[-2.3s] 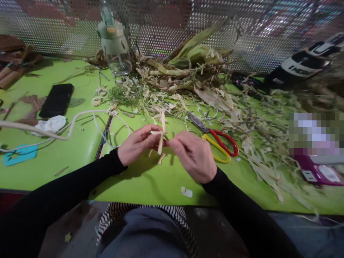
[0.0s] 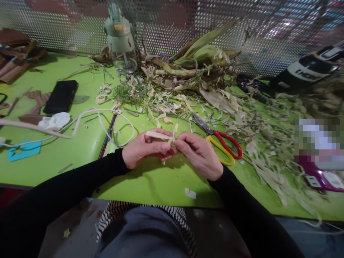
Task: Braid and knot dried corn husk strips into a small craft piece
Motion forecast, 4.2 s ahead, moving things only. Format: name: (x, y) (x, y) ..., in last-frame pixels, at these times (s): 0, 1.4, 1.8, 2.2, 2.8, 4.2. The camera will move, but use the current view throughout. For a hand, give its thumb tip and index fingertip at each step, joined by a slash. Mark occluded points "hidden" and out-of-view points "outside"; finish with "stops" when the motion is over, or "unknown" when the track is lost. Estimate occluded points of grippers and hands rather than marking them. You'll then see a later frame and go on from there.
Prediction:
knotted corn husk strips: (171, 140) (174, 138) (177, 138) (170, 134) (175, 129) (164, 134)
left hand: (173, 146)/(170, 137) (171, 137)/(180, 138) (167, 138)/(175, 136) (172, 136)/(169, 131) (168, 134)/(172, 130) (171, 142)/(168, 133)
right hand: (174, 141)/(176, 150) (189, 123)/(179, 137) (182, 129)/(183, 132) (167, 140)/(171, 141) (181, 127)/(180, 135) (169, 143)/(165, 141)

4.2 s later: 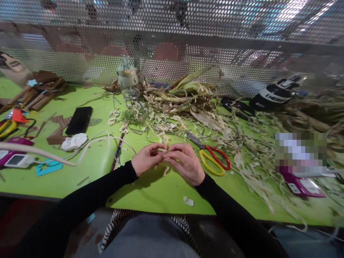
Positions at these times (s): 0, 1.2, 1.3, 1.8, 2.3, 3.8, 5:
left hand: (168, 157)/(166, 149) (167, 152)/(165, 147) (166, 150)/(167, 148) (165, 150)/(167, 151) (167, 152)/(168, 155) (167, 158)/(167, 154) (166, 151)/(161, 147)
right hand: (167, 158)/(164, 156) (170, 152)/(168, 149) (170, 152)/(167, 148) (170, 154)/(169, 151) (171, 156)/(171, 157) (166, 158)/(166, 159) (171, 152)/(171, 150)

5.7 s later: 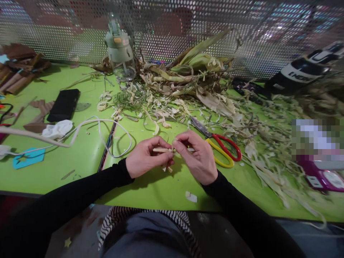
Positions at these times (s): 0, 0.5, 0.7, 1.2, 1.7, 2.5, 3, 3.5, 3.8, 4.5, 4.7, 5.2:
knotted corn husk strips: (172, 150) (168, 137) (166, 136) (167, 140) (165, 145) (163, 141) (163, 141) (166, 141) (167, 139) (166, 142) (169, 141) (166, 141)
left hand: (177, 155)/(169, 150) (167, 141)/(167, 134) (161, 135)/(163, 132) (170, 145)/(171, 137) (163, 152)/(163, 140) (168, 139)/(165, 137) (170, 142)/(166, 139) (170, 144)/(169, 139) (168, 143)/(164, 135) (168, 146)/(168, 137) (167, 149)/(169, 140) (170, 148)/(166, 139)
right hand: (175, 142)/(175, 146) (182, 137)/(184, 140) (164, 147)/(171, 146) (170, 144)/(168, 144) (168, 153)/(175, 156) (170, 150)/(165, 147) (165, 154)/(161, 152) (171, 144)/(171, 146) (169, 145)/(171, 140) (167, 148)/(169, 145) (168, 145)/(175, 141) (170, 149)/(172, 142)

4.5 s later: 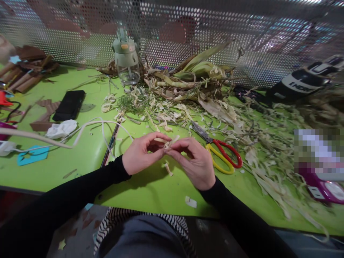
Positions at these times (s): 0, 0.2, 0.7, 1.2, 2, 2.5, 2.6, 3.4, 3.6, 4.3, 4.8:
knotted corn husk strips: (167, 145) (170, 145) (167, 145) (168, 146) (167, 145) (166, 147) (166, 146) (168, 150) (169, 150) (172, 152) (172, 151)
left hand: (169, 150)/(169, 141) (168, 153)/(170, 143) (171, 151)/(167, 143) (170, 153)/(168, 149) (171, 148)/(168, 147) (169, 147)/(171, 146) (170, 149)/(170, 146) (170, 159)/(167, 153) (171, 149)/(167, 155) (171, 147)/(170, 148) (170, 147)/(167, 147)
right hand: (168, 152)/(170, 149) (169, 148)/(176, 145) (170, 152)/(173, 146) (171, 151)/(172, 154) (171, 149)/(172, 147) (170, 153)/(164, 152) (170, 153)/(165, 152) (168, 152)/(171, 143) (168, 154)/(167, 145) (173, 146)/(176, 147) (176, 143)/(178, 145)

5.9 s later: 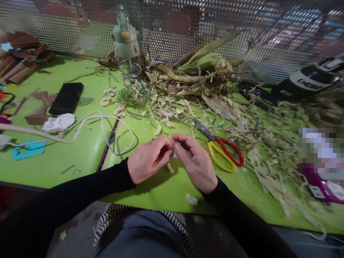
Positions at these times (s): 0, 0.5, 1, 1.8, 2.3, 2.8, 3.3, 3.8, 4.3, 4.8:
right hand: (175, 145)/(171, 140) (174, 149)/(173, 150) (173, 149)/(174, 153) (173, 152)/(174, 145) (175, 151)/(175, 145) (175, 150)/(181, 142) (176, 148)/(175, 145) (175, 148)/(176, 148) (176, 149)/(172, 143) (176, 150)/(173, 141)

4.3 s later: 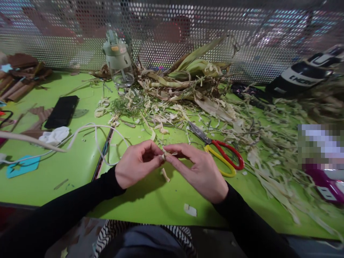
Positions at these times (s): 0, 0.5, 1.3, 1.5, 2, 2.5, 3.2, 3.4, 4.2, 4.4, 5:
knotted corn husk strips: (163, 154) (164, 153) (165, 156) (164, 158) (166, 161) (167, 163) (166, 157) (165, 159) (165, 163) (165, 161) (162, 155)
left hand: (165, 157)/(160, 156) (167, 154)/(158, 153) (168, 158)/(157, 157) (167, 162)/(158, 159) (168, 165)/(160, 164) (165, 170)/(162, 171) (166, 160)/(159, 159) (168, 162)/(164, 154) (166, 162)/(162, 160) (165, 159)/(161, 159) (162, 151)/(160, 152)
right hand: (167, 157)/(163, 150) (167, 158)/(164, 148) (171, 157)/(166, 151) (168, 157)/(169, 154) (169, 162)/(169, 158) (172, 164)/(171, 162) (170, 157)/(170, 156) (169, 160)/(168, 160) (168, 159)/(166, 160) (168, 160)/(163, 157) (168, 160)/(162, 156)

